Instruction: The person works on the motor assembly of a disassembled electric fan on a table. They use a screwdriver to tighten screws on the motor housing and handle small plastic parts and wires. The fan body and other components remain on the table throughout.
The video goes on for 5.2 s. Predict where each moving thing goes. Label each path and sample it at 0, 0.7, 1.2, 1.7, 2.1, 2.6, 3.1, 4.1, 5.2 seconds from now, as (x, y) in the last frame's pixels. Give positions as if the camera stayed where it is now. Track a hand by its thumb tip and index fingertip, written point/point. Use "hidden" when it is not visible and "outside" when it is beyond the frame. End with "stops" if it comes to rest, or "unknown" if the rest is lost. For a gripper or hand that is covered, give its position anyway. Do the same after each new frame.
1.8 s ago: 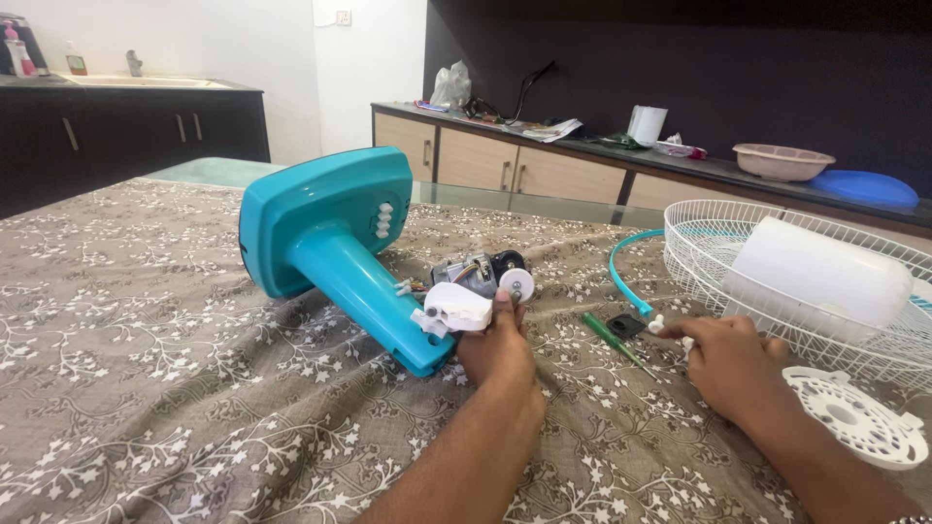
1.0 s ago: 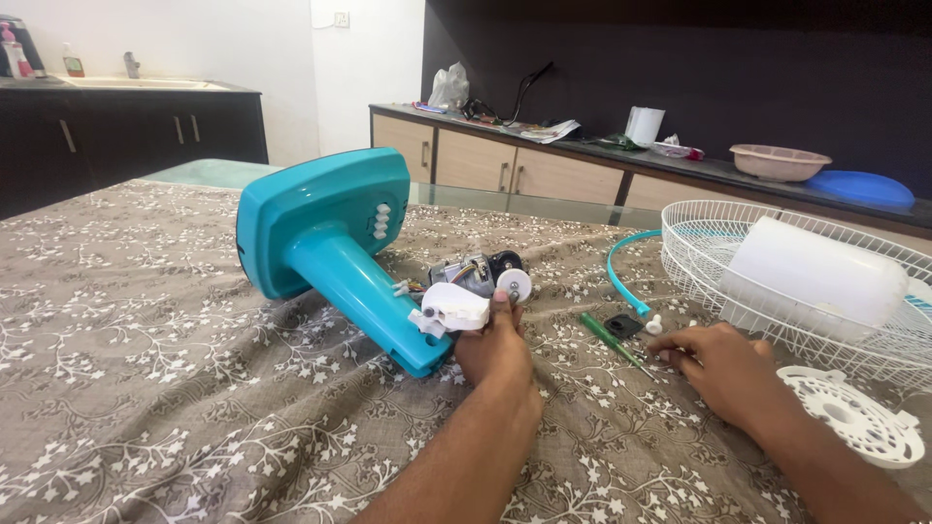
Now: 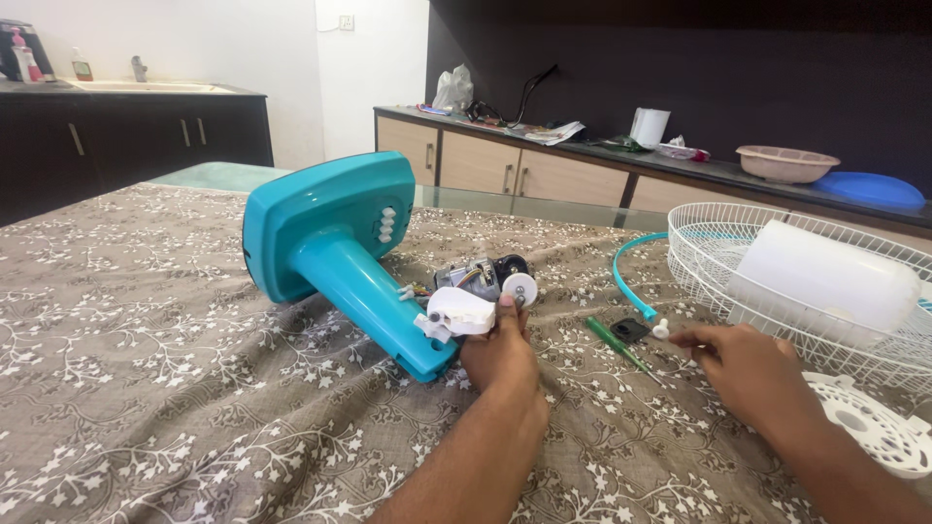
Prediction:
right hand: (693, 352)/(674, 340) (688, 346)/(659, 339) (661, 340)/(638, 326) (656, 338)/(631, 323) (706, 305)/(679, 298) (730, 334)/(717, 327) (678, 332)/(669, 326) (675, 343)/(672, 339) (559, 292)/(547, 282)

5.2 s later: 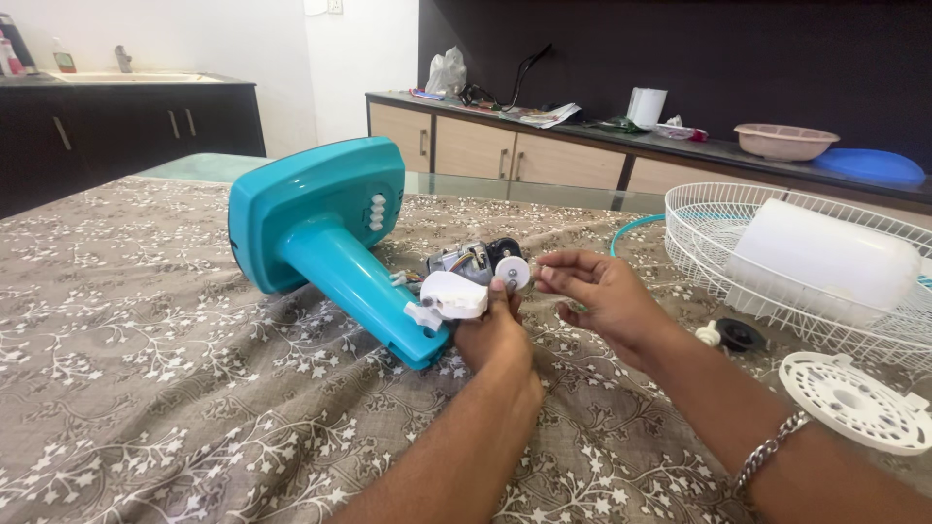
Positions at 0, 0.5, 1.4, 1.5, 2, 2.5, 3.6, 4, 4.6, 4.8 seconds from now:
small metal screw: (534, 278) (509, 287) (518, 285) (513, 283) stops
right hand: (553, 276)/(542, 266) (522, 288)/(514, 290) (523, 292)/(523, 276) (522, 296)/(512, 274) (538, 286)/(553, 293) (599, 313)/(600, 306) (517, 296)/(521, 289) (516, 298)/(515, 289) (520, 298)/(525, 295) (521, 295)/(512, 281)

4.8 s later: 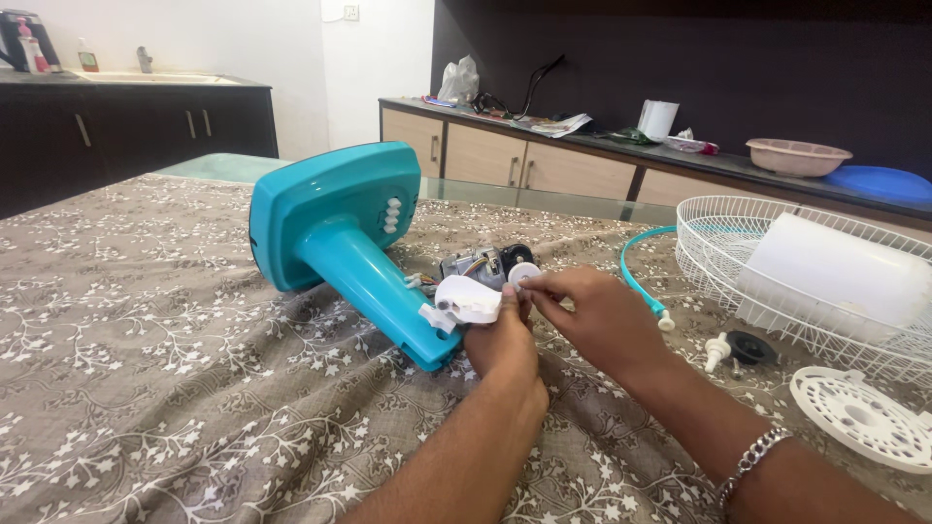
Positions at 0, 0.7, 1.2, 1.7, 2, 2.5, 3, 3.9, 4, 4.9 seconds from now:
green screwdriver: (617, 334) (617, 334) (617, 334) (607, 327) (583, 242) (567, 271) (561, 281) hidden hidden hidden
right hand: (532, 296)/(524, 282) (528, 297)/(530, 282) (599, 276)/(615, 292) (604, 336)/(601, 320) (589, 248)/(577, 238) (558, 281)/(569, 264) (553, 289)/(575, 269) (524, 307)/(526, 271) (534, 322)/(520, 288) (530, 322)/(515, 292)

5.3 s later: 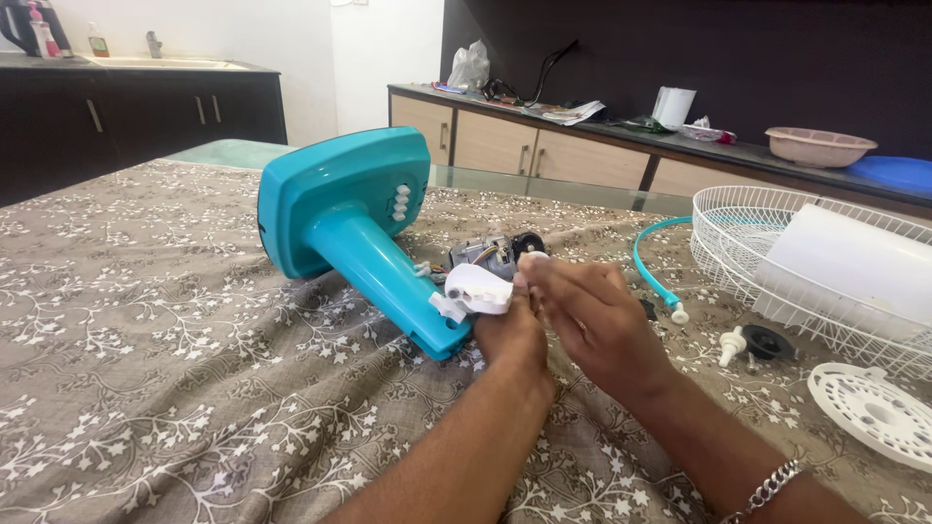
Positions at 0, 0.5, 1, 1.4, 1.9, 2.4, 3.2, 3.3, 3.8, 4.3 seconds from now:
fan motor assembly: (492, 259) (490, 261) (493, 261) (492, 258) (492, 260) (493, 260) (508, 276) (510, 278) (511, 291) (521, 297)
left hand: (519, 283)/(520, 282) (517, 278)/(520, 274) (517, 275)/(519, 271) (516, 279)/(518, 274) (517, 283)/(514, 279) (522, 279)/(516, 274) (549, 322)/(545, 324) (546, 334)/(537, 335) (455, 296)/(416, 273) (510, 342)/(493, 253)
right hand: (541, 302)/(525, 267) (540, 294)/(518, 266) (550, 296)/(525, 268) (550, 307)/(521, 280) (554, 296)/(538, 269) (546, 299)/(532, 283) (591, 320)/(595, 302) (584, 302)/(589, 288) (541, 327)/(534, 272) (544, 317)/(551, 317)

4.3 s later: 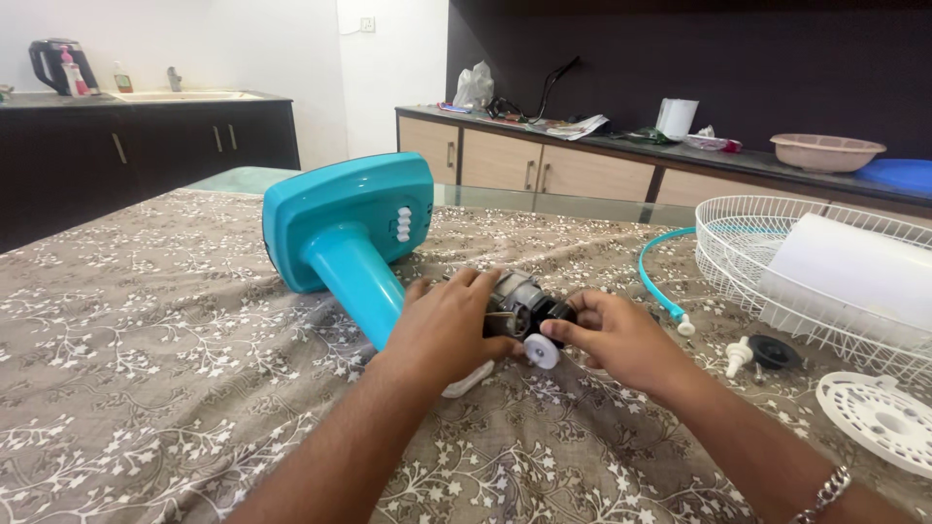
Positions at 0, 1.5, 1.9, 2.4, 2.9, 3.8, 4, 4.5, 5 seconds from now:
fan motor assembly: (524, 309) (542, 303) (543, 303) (544, 302) (544, 304) (543, 300) (543, 301) stops
small metal screw: hidden hidden hidden hidden hidden (588, 291) (575, 272) (554, 270) (531, 283)
left hand: (515, 354)/(495, 267) (552, 340)/(524, 262) (550, 340)/(525, 259) (552, 340)/(523, 259) stops
right hand: (547, 328)/(555, 327) (691, 286)/(683, 276) (668, 327)/(668, 320) (649, 332)/(644, 324) (663, 332)/(652, 329) (591, 298)/(590, 309) (586, 276)/(583, 277) (562, 277)/(559, 267) (536, 292)/(542, 279)

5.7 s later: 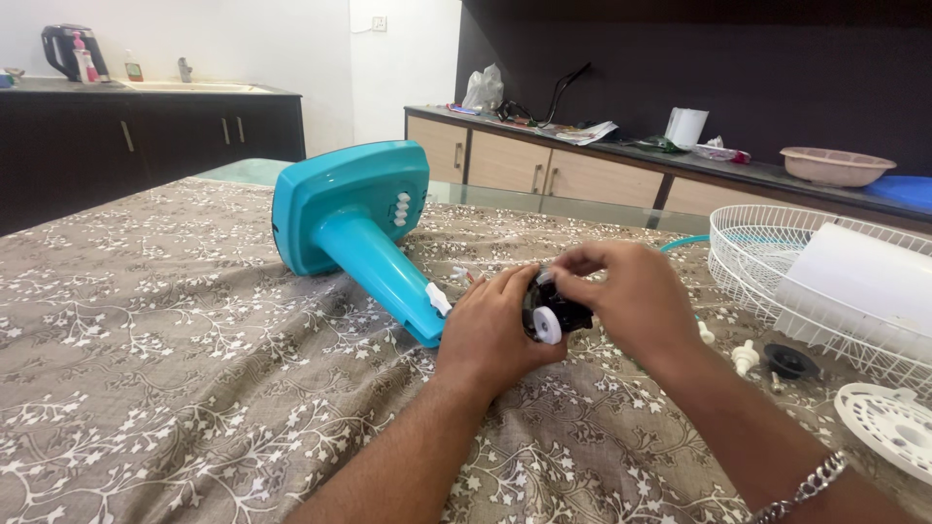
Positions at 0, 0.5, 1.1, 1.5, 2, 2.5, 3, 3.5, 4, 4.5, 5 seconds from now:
small metal screw: (553, 272) (568, 267) (625, 212) (655, 192) (657, 271) hidden hidden hidden hidden hidden hidden
small metal screw: hidden hidden hidden hidden (676, 354) hidden hidden hidden hidden (652, 248) (669, 231)
right hand: (556, 278)/(559, 268) (577, 267)/(572, 264) (634, 222)/(675, 217) (660, 193)/(705, 193) (661, 279)/(657, 271) (677, 336)/(669, 322) (708, 351)/(701, 339) (697, 360)/(691, 347) (667, 336)/(664, 332) (651, 263)/(644, 242) (669, 249)/(679, 226)

